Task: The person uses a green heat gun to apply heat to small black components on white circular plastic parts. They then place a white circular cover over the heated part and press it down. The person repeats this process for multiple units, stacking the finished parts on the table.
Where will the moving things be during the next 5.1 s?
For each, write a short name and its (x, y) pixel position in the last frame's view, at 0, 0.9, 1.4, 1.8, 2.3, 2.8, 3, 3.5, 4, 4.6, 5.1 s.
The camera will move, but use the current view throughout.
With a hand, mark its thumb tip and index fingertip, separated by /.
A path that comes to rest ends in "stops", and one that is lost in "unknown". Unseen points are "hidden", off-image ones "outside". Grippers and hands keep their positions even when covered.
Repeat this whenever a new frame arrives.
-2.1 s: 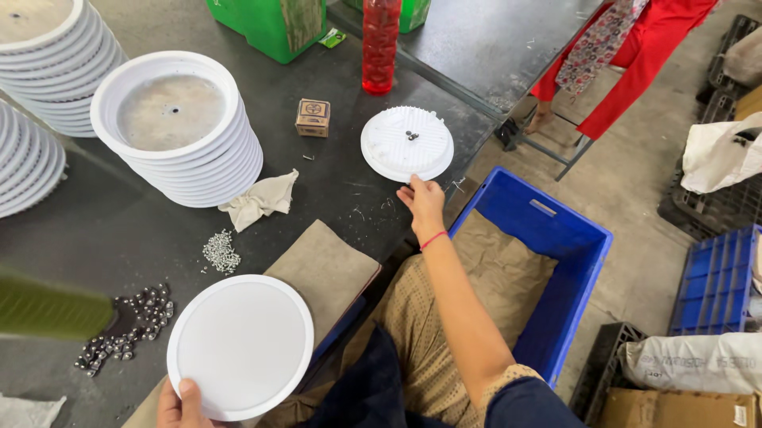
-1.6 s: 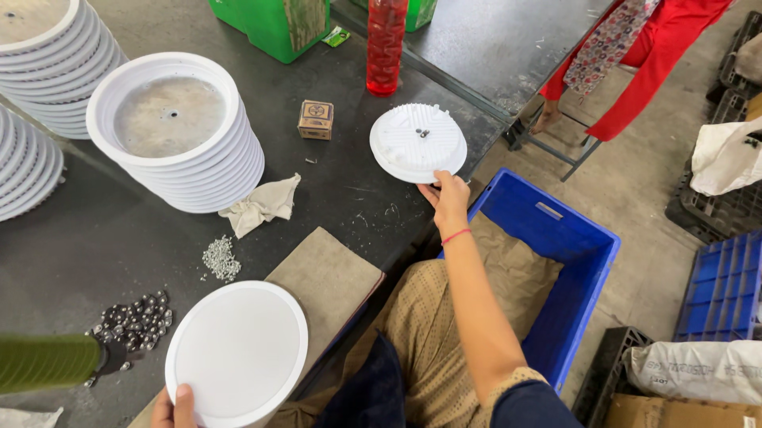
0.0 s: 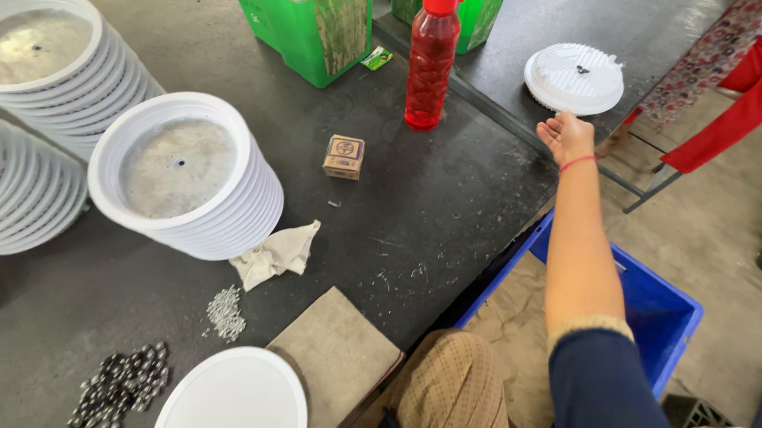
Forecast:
white round light housing with smooth cover: hidden (345, 341) (431, 229) stops
white round ribbed housing with metal interior: (170, 160) (170, 160) (170, 160) (170, 160) (164, 161) (229, 126) (305, 251) (277, 425) outside outside outside
right hand: (559, 99)/(550, 105) (408, 322)/(391, 317) (445, 243)/(435, 236) (217, 244)/(210, 219) (223, 177)/(222, 161) (293, 122)/(291, 109) (384, 209)/(369, 206) (358, 387)/(345, 382) (329, 416)/(324, 397) outside/(233, 371) outside

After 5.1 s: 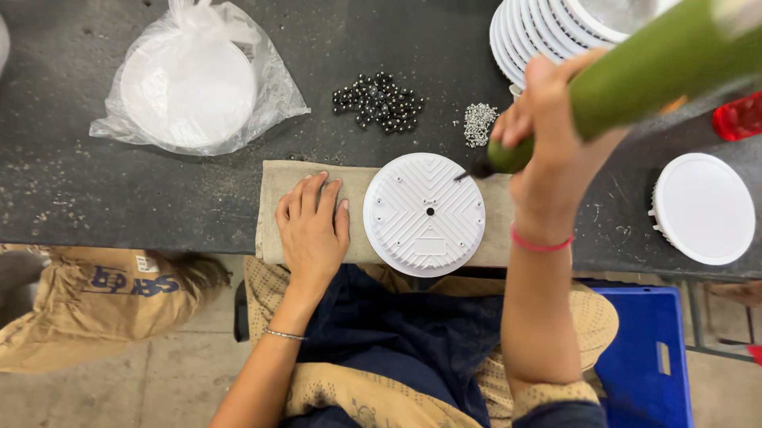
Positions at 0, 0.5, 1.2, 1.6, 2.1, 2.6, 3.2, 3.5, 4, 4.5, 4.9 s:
green hanging electric screwdriver: (625, 83) (558, 139) (549, 155) (533, 151) (589, 155) (664, 222) (665, 239) (658, 240) (654, 239) (647, 186) (567, 152)
small black clip: hidden hidden hidden hidden hidden hidden (347, 131) (419, 184) (430, 202) stops
right hand: (538, 64)/(551, 87) (484, 134)/(496, 148) (474, 142)/(487, 155) (464, 142)/(477, 156) (505, 139)/(523, 145) (592, 190)/(608, 207) (583, 207)/(597, 223) (578, 208)/(591, 225) (576, 209)/(590, 227) (551, 168)/(568, 184) (485, 145)/(505, 153)

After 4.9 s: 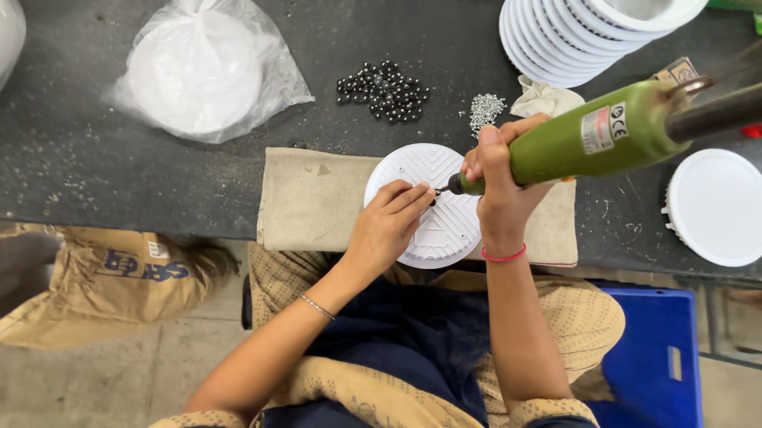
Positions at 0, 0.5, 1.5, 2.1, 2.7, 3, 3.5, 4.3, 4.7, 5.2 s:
white round ribbed housing with metal interior: (425, 206) (425, 206) (425, 206) (425, 206) (425, 206) (425, 206) (412, 220) (425, 224) (429, 212) (423, 216)
green hanging electric screwdriver: (571, 140) (558, 142) (575, 148) (563, 145) (582, 131) (610, 74) stops
small black clip: (435, 191) (434, 191) (433, 192) (433, 192) (433, 192) (433, 192) (419, 198) hidden hidden hidden
left hand: (418, 215)/(432, 189) (419, 215)/(429, 190) (421, 210)/(417, 179) (421, 209)/(404, 161) (415, 208)/(393, 159) (399, 266)/(395, 259) (389, 259)/(397, 244) (370, 267)/(387, 259) (357, 235)/(377, 228) (278, 139)/(277, 120)
right hand: (486, 132)/(507, 141) (477, 133)/(497, 144) (493, 133)/(507, 143) (482, 136)/(496, 144) (503, 137)/(507, 133) (532, 164)/(503, 157) (499, 181)/(486, 185) (481, 205)/(470, 189) (477, 219)/(483, 201) (530, 169)/(531, 165)

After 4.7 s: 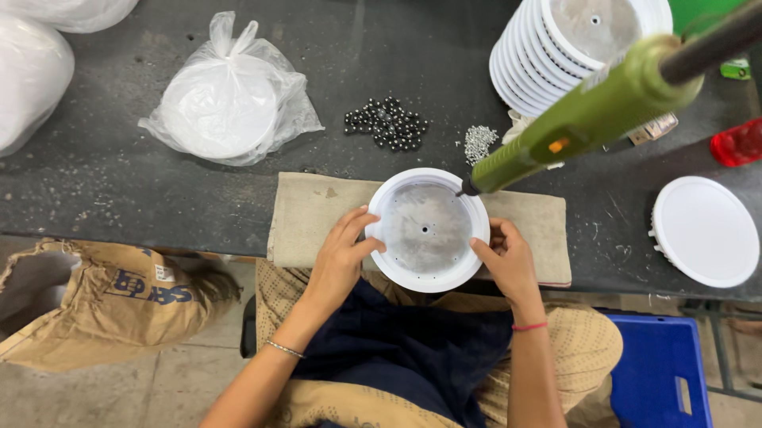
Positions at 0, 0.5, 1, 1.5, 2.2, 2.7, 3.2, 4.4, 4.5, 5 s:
white circular cover disc: hidden (214, 107) (220, 103) (260, 108) (350, 223) (329, 245) (359, 247) (341, 229) (355, 218) (364, 217)
left hand: (360, 254)/(378, 246) (289, 163)/(290, 147) (264, 136)/(260, 131) (225, 110)/(204, 101) (283, 214)/(294, 197) (255, 207)/(297, 180) (292, 219)/(325, 192) (235, 193)/(291, 168) (264, 198)/(296, 171) (290, 223)/(298, 197)
right hand: (474, 241)/(480, 224) (523, 194)/(524, 191) (522, 198)/(522, 196) (526, 197)/(527, 194) (411, 253)/(406, 236) (389, 292)/(367, 283) (317, 315)/(308, 256) (400, 279)/(397, 270) (409, 270)/(419, 258) (422, 239)/(425, 216)

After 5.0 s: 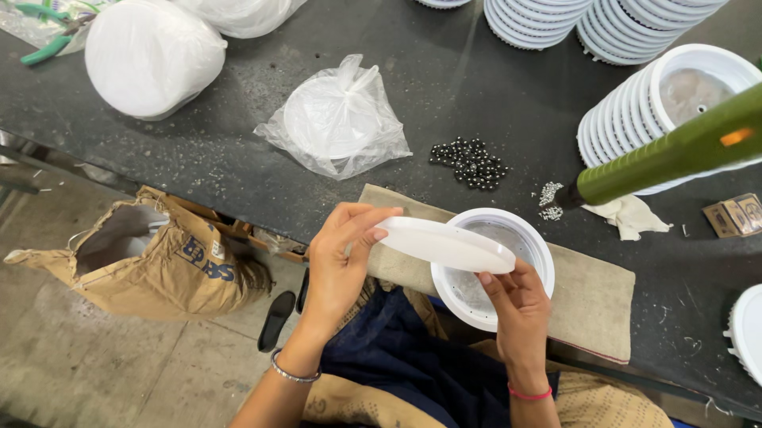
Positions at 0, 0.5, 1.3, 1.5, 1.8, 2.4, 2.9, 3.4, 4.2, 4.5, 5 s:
white round ribbed housing with metal interior: (493, 270) (493, 270) (493, 270) (493, 270) (493, 270) (493, 270) (492, 274) (491, 277) (479, 292) (477, 291) (472, 289)
white circular cover disc: (444, 244) (467, 282) (492, 273) (491, 274) (491, 274) (492, 273) (485, 274) (478, 294) hidden hidden hidden
left hand: (378, 233)/(393, 211) (395, 268)/(402, 245) (441, 272)/(443, 244) (441, 276)/(445, 245) (440, 281)/(445, 250) (434, 267)/(436, 238) (448, 262)/(442, 229) (461, 288)/(465, 254) (452, 324)/(467, 307) (444, 321)/(462, 307) (437, 315)/(457, 301)
right hand: (485, 278)/(493, 257) (518, 320)/(523, 302) (541, 298)/(548, 284) (538, 299)/(547, 285) (537, 301)/(547, 286) (549, 305)/(561, 291) (526, 308)/(539, 290) (514, 314)/(541, 298) (479, 335)/(486, 317) (476, 336)/(482, 316) (472, 331)/(477, 309)

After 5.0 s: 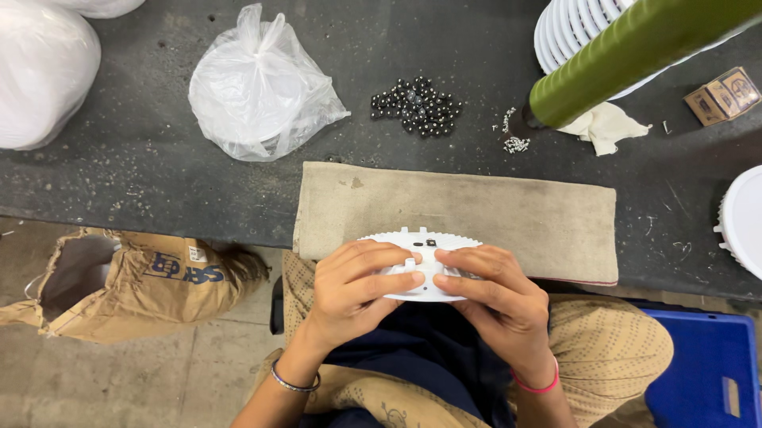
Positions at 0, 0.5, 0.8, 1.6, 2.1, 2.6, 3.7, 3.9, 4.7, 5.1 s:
white round ribbed housing with metal interior: (423, 264) (422, 265) (423, 265) (423, 265) (422, 266) (422, 266) (428, 261) (417, 221) (455, 241) (475, 259)
left hand: (405, 288)/(418, 273) (418, 293)/(421, 273) (414, 290)/(422, 272) (417, 293)/(422, 273) (419, 294)/(420, 276) (414, 293)/(421, 275) (416, 284)/(427, 269) (397, 240)/(395, 217) (419, 254)/(425, 235) (444, 277)/(464, 259)
right hand: (445, 296)/(442, 276) (453, 299)/(440, 276) (452, 299)/(441, 276) (453, 294)/(442, 274) (452, 294)/(443, 276) (450, 295)/(442, 276) (453, 284)/(451, 260) (448, 246)/(488, 197) (510, 217)/(507, 208) (531, 147)/(537, 141)

